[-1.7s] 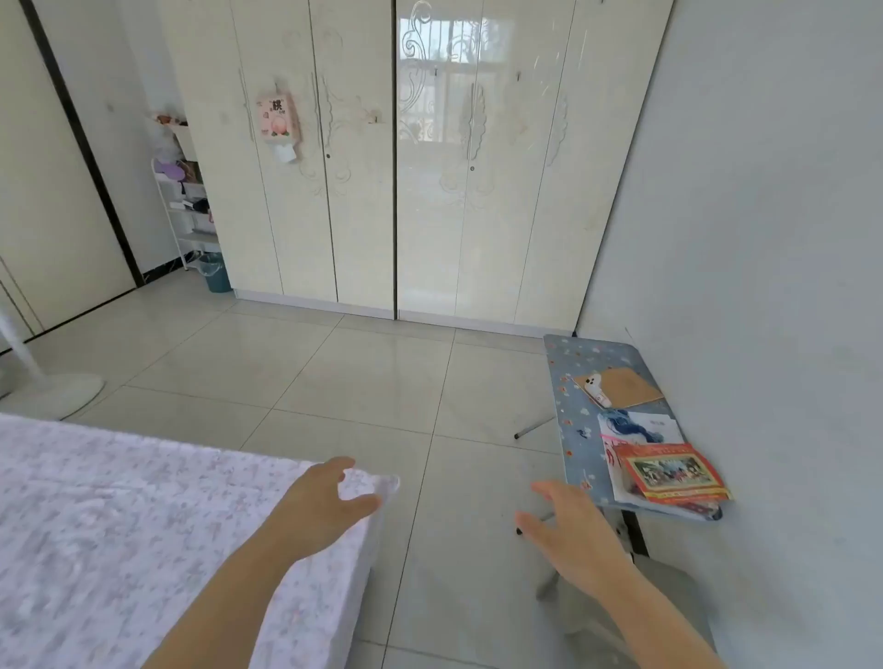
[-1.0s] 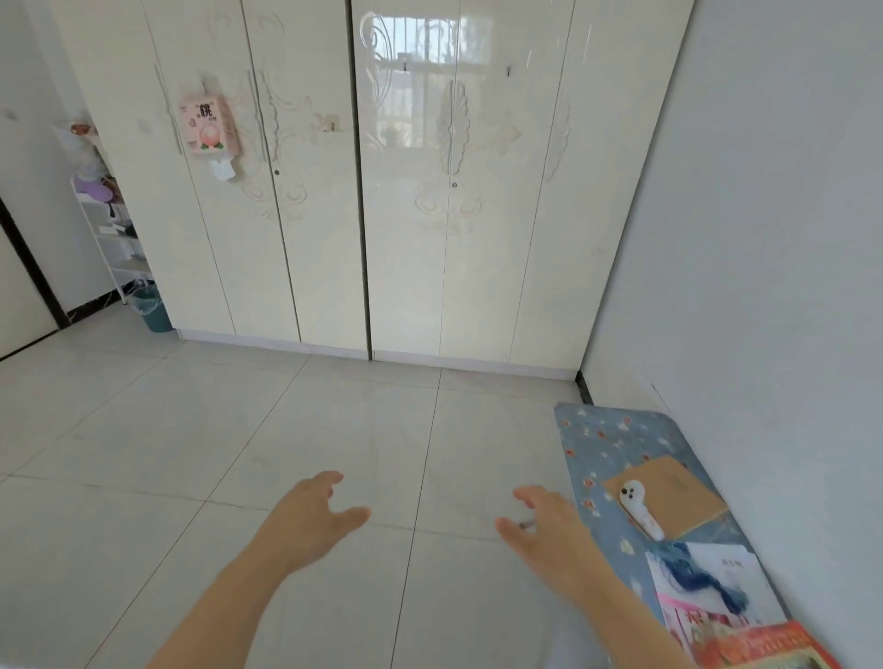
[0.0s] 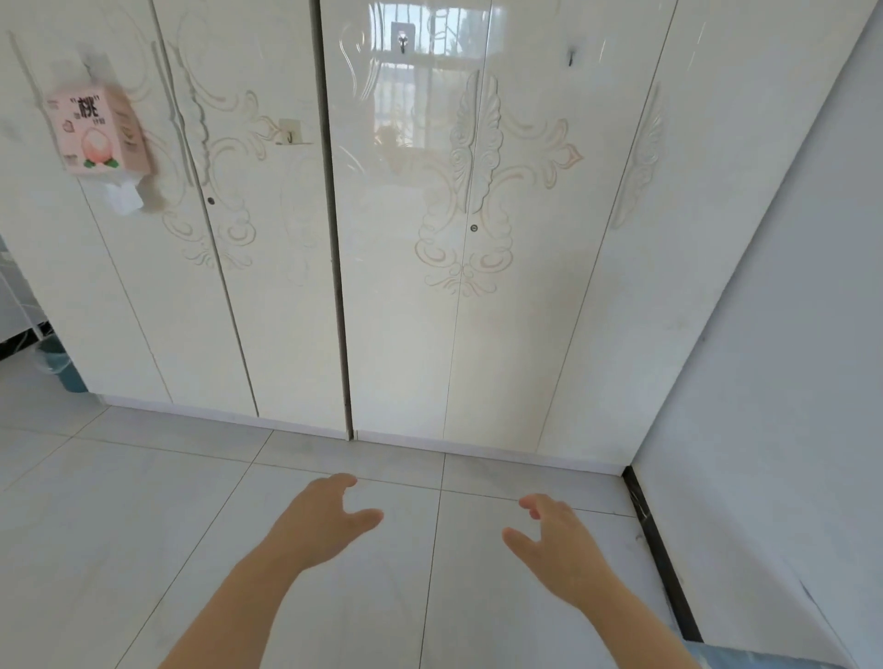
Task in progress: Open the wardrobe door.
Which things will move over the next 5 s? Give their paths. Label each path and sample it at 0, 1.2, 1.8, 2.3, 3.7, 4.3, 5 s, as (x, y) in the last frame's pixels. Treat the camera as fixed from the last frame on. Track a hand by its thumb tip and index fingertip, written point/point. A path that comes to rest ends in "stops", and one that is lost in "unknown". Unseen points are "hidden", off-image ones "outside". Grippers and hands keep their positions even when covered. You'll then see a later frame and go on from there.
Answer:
cream wardrobe door with keyhole: (545, 200) (545, 200) (545, 200) (563, 130) (647, 73) (715, 72) (685, 88)
left hand: (379, 504)/(355, 468) (404, 261)/(398, 254) (450, 164)/(449, 141) (464, 147)/(471, 122) (632, 136)/(652, 98) (688, 133)/(688, 85) (607, 144)/(610, 119)
right hand: (505, 523)/(518, 492) (447, 277)/(458, 273) (471, 174)/(484, 159) (476, 116)/(493, 125) (615, 80)/(637, 46) (697, 118)/(716, 92) (616, 143)/(620, 122)

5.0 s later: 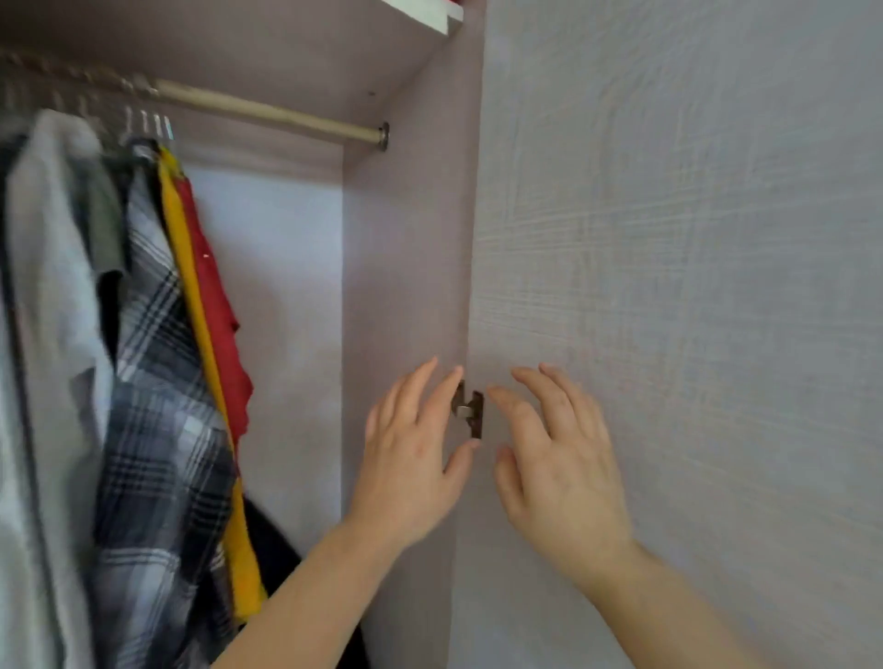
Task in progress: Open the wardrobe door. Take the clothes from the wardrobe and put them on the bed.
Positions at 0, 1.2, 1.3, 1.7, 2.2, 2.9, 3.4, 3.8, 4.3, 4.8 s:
red ribbed sweater on hanger: hidden hidden outside outside outside outside outside outside outside (25, 288)
left hand: (476, 436)/(455, 365) outside outside unknown
right hand: (512, 444)/(501, 385) outside outside unknown

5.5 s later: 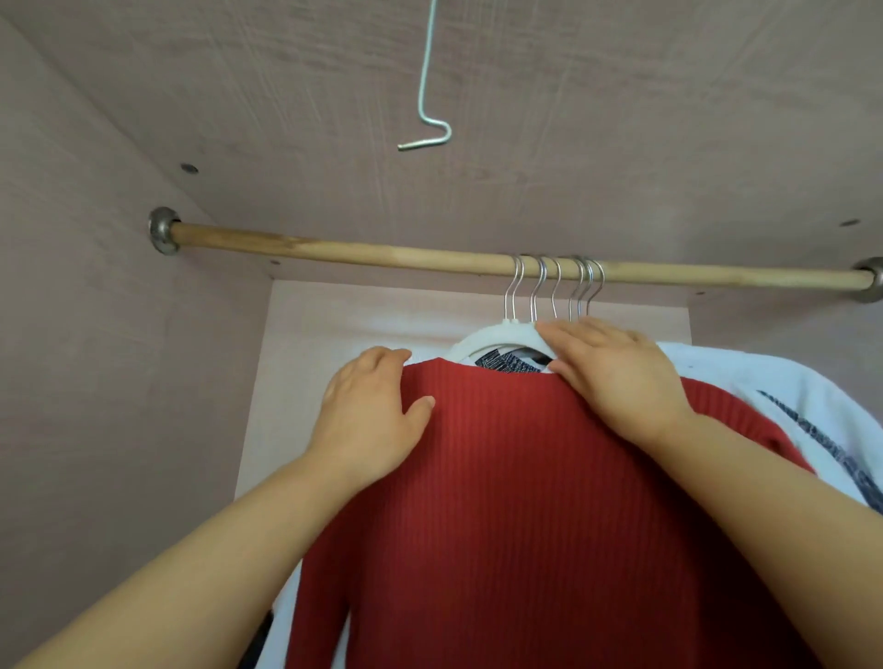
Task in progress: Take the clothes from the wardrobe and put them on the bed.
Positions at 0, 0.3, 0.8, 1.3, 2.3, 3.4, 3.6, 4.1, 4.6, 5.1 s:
red ribbed sweater on hanger: (524, 524) (567, 526) (529, 502) outside hidden hidden hidden hidden hidden hidden
left hand: (431, 387)/(406, 337) (448, 414)/(426, 360) (456, 300)/(450, 273) (77, 598)/(110, 517) unknown
right hand: (551, 358)/(538, 320) (580, 360)/(570, 331) (538, 299)/(532, 281) (280, 580)/(254, 512) unknown

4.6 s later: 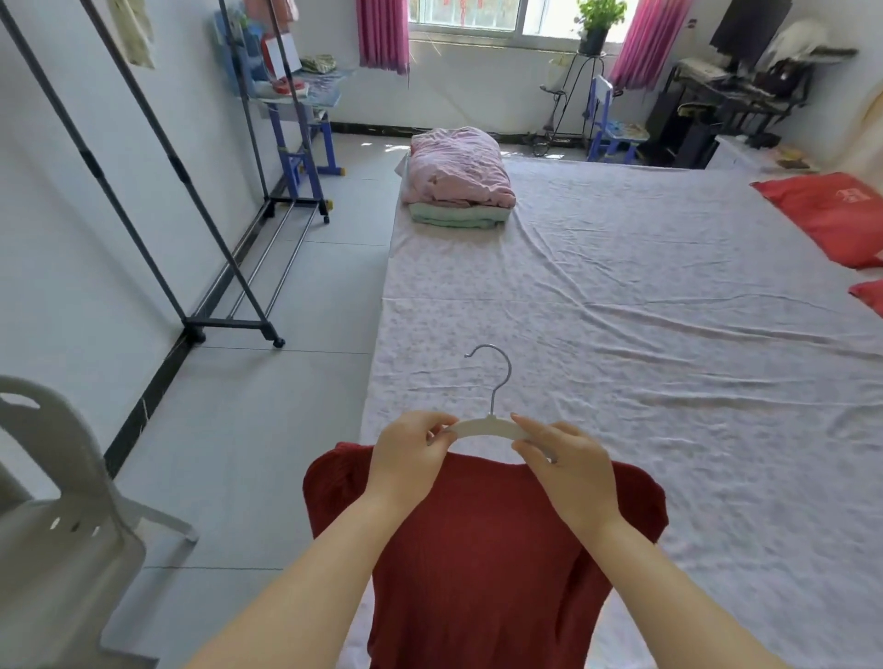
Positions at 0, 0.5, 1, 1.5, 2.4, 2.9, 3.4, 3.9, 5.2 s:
red ribbed sweater on hanger: (483, 559) (458, 546) (469, 543) (475, 499) stops
left hand: (451, 426)/(459, 417) (432, 423)/(421, 397) (489, 440)/(495, 405) outside unknown
right hand: (514, 444)/(509, 410) (486, 434)/(493, 411) (537, 486)/(557, 457) outside unknown

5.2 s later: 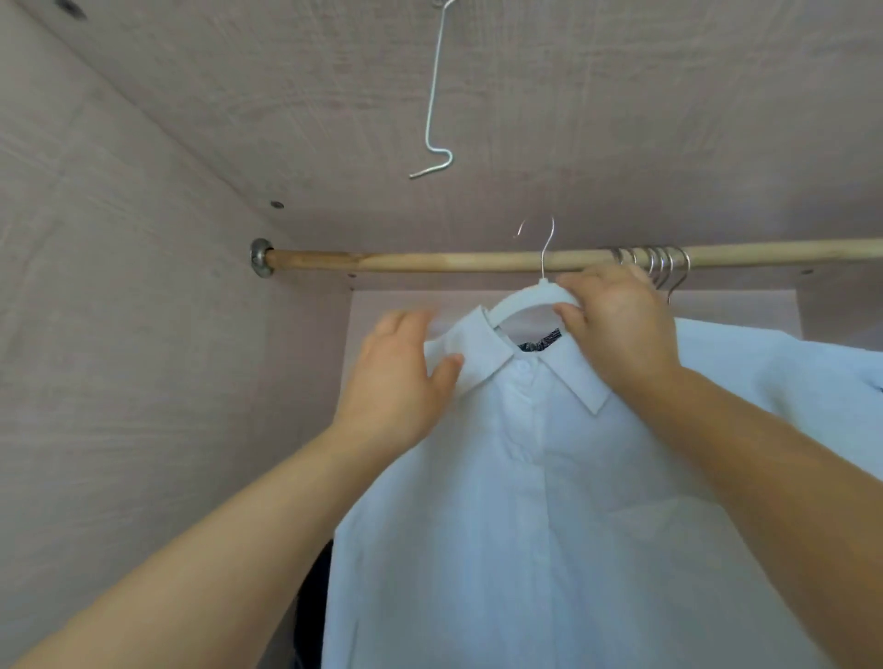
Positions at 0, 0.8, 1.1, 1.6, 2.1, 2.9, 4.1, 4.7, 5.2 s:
right hand: (564, 305)/(564, 280) outside unknown

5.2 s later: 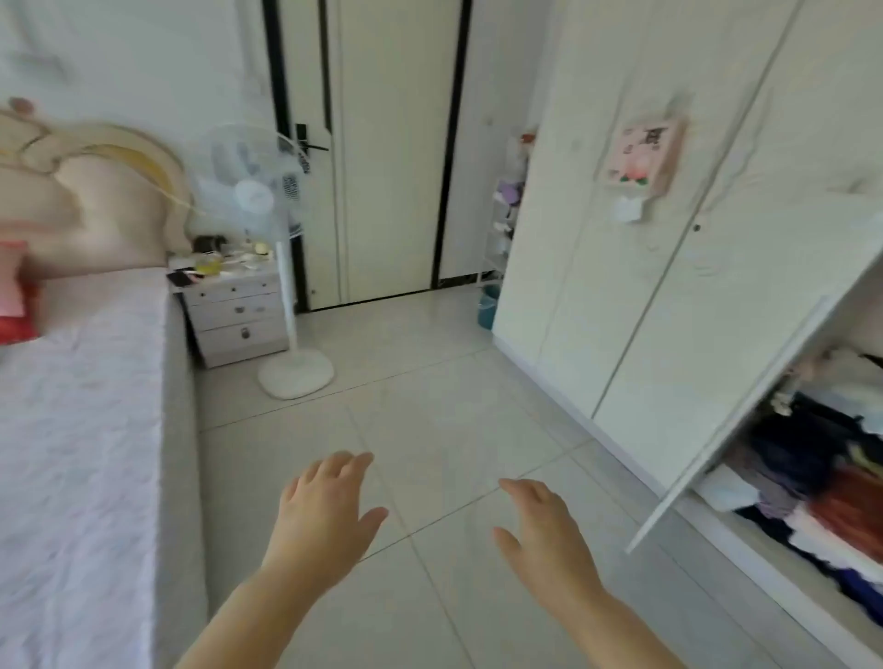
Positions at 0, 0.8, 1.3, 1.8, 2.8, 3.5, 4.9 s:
left hand: (391, 491)/(375, 432) outside outside outside outside outside outside
right hand: (493, 514)/(497, 463) outside outside outside outside outside outside

